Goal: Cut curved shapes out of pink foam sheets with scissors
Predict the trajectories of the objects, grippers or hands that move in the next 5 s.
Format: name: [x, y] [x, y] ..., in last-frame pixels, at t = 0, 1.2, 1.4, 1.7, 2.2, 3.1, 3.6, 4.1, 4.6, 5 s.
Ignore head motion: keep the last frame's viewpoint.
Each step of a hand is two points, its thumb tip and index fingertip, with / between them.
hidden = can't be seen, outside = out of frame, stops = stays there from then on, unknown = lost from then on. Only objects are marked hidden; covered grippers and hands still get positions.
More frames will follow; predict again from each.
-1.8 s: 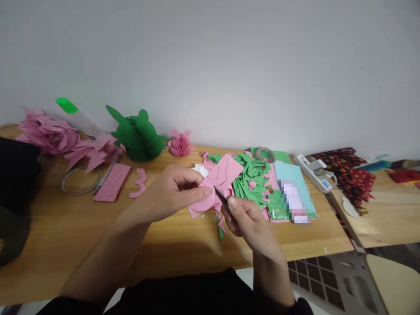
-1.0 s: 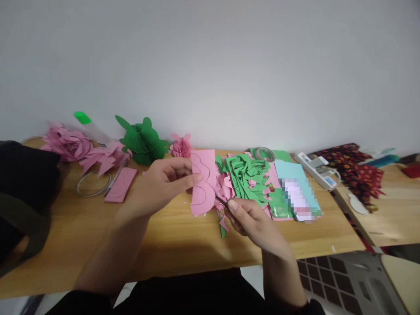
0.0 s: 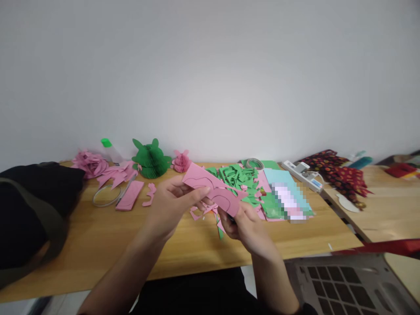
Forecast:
pink foam piece with drawn curves: [213, 189] [208, 174] [207, 173] [207, 174] [206, 173] [209, 178] [209, 178] [209, 181] stops
black scissors: [230, 216] [215, 191] [215, 190] [215, 190] [216, 190] [219, 196] [220, 198] [217, 182] stops
left hand: [214, 190]/[209, 191] [206, 172]/[203, 170] [206, 172]/[204, 170] [205, 171]/[203, 171] [204, 169]/[203, 169] [207, 172]/[207, 177] [206, 172]/[207, 177] [209, 175]/[210, 181] stops
right hand: [226, 198]/[228, 221] [215, 179]/[212, 199] [215, 179]/[213, 198] [215, 179]/[213, 198] [215, 180]/[215, 200] [214, 183]/[217, 201] [214, 185]/[219, 202] [215, 184]/[217, 202] [218, 180]/[218, 201] [217, 180]/[219, 203]

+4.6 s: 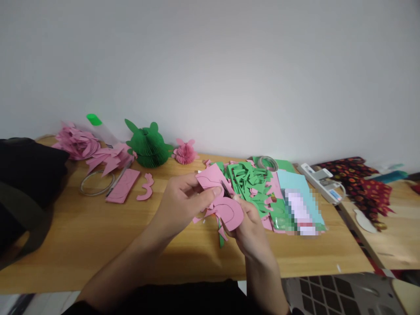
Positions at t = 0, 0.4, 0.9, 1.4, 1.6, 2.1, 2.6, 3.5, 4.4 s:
pink foam piece with drawn curves: [219, 197] [219, 198] [217, 201] [215, 206] [212, 210] [213, 211] [213, 212] [216, 213] [226, 217]
black scissors: [228, 193] [228, 194] [229, 202] [227, 205] [227, 209] [227, 209] [226, 208] [227, 208] [229, 205]
left hand: [220, 188]/[219, 197] [220, 187]/[219, 195] [221, 190]/[222, 198] [219, 196]/[215, 205] [218, 200]/[213, 207] [218, 200]/[214, 208] [219, 202]/[214, 211] [219, 202]/[208, 214] [220, 199]/[217, 217]
right hand: [231, 195]/[227, 219] [231, 196]/[228, 222] [234, 199]/[231, 226] [232, 203]/[231, 229] [230, 205]/[234, 231] [231, 204]/[233, 231] [229, 204]/[231, 230] [230, 204]/[234, 230] [229, 202]/[221, 229]

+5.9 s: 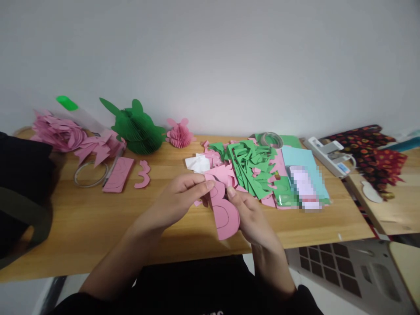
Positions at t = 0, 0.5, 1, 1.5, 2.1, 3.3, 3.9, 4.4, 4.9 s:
pink foam piece with drawn curves: [222, 206] [225, 203] [221, 208] [221, 210] [212, 206] [207, 213] [205, 218] [199, 226] [218, 190]
black scissors: [226, 189] [227, 188] [224, 189] [224, 189] [223, 193] [222, 193] [222, 194] [222, 197] [234, 178]
left hand: [216, 182]/[212, 201] [216, 180]/[213, 198] [214, 184]/[209, 202] [215, 185]/[208, 203] [212, 181]/[206, 199] [211, 184]/[206, 203] [211, 186]/[206, 206] [213, 192]/[209, 210] [227, 173]/[216, 184]
right hand: [227, 186]/[228, 213] [225, 185]/[225, 210] [226, 185]/[227, 214] [226, 187]/[229, 214] [227, 188]/[230, 215] [226, 189]/[233, 217] [226, 192]/[233, 216] [227, 195]/[235, 218] [238, 176]/[240, 196]

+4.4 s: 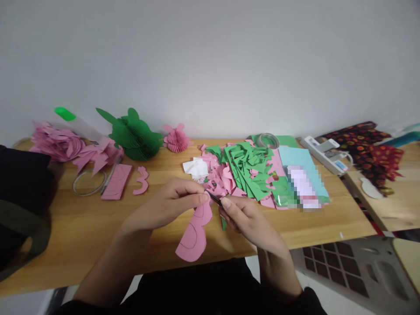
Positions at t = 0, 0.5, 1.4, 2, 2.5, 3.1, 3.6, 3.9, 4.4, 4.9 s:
pink foam piece with drawn curves: [196, 230] [215, 194] [219, 176] [217, 173] [217, 175] [216, 174] [215, 174] [214, 174] [212, 170] [210, 171]
black scissors: [218, 200] [231, 181] [250, 179] [235, 186] [235, 187] [235, 188] [235, 189] [234, 190] stops
left hand: [209, 195]/[205, 214] [224, 176]/[213, 188] [226, 179]/[223, 184] [225, 172]/[226, 177] [226, 174]/[226, 181] [225, 173]/[224, 182] [223, 174]/[224, 183] [223, 173]/[224, 181] [222, 174]/[219, 180] [223, 174]/[220, 181]
right hand: [222, 198]/[232, 221] [234, 178]/[238, 198] [249, 179]/[236, 190] [243, 185]/[226, 201] [244, 185]/[229, 205] [244, 187]/[228, 206] [243, 188]/[228, 208] [242, 189]/[229, 209] [238, 189]/[229, 211] [238, 190]/[230, 213]

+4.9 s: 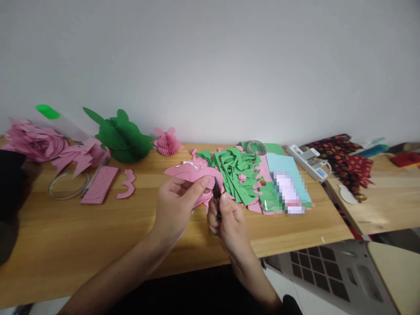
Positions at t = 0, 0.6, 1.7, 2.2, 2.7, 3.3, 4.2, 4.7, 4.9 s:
pink foam piece with drawn curves: [196, 174] [198, 171] [199, 168] [202, 167] [207, 169] [210, 167] [205, 177] [198, 202] [199, 206]
black scissors: [217, 194] [217, 195] [216, 193] [217, 192] [219, 193] [218, 193] [216, 205] [210, 232] [210, 236]
left hand: [209, 177]/[206, 184] [210, 179]/[203, 183] [207, 175]/[207, 173] [211, 178]/[210, 184] [211, 183]/[205, 195] [212, 182]/[204, 192] [212, 195]/[204, 205] [204, 221]/[193, 233] [204, 225]/[193, 236]
right hand: [222, 194]/[215, 216] [224, 194]/[215, 218] [222, 193]/[214, 217] [222, 192]/[214, 215] [225, 192]/[217, 215] [221, 192]/[216, 215] [224, 206]/[215, 227] [219, 239]/[212, 255] [219, 244]/[212, 257]

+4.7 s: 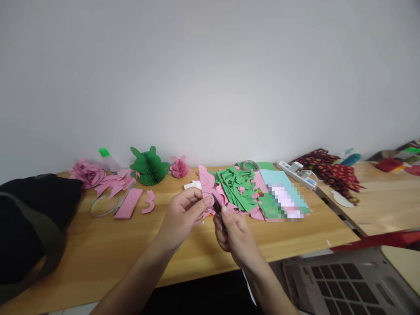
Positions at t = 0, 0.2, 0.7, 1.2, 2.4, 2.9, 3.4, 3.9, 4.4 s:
pink foam piece with drawn curves: [209, 187] [209, 189] [216, 190] [220, 187] [212, 166] [213, 166] [210, 169] [207, 169] [206, 170]
black scissors: [218, 208] [218, 210] [223, 212] [226, 206] [217, 181] [218, 182] [213, 182] [210, 182] [210, 184]
left hand: [213, 198]/[207, 208] [213, 200]/[207, 209] [219, 200]/[215, 204] [222, 196]/[218, 201] [213, 172]/[209, 175] [215, 173]/[212, 178] [208, 176]/[207, 183] [204, 175]/[203, 184] [203, 175]/[204, 184]
right hand: [223, 206]/[221, 230] [223, 208]/[221, 231] [228, 210]/[225, 231] [230, 204]/[227, 225] [219, 178]/[223, 199] [220, 177]/[221, 199] [216, 178]/[216, 201] [212, 178]/[213, 200] [211, 179]/[215, 201]

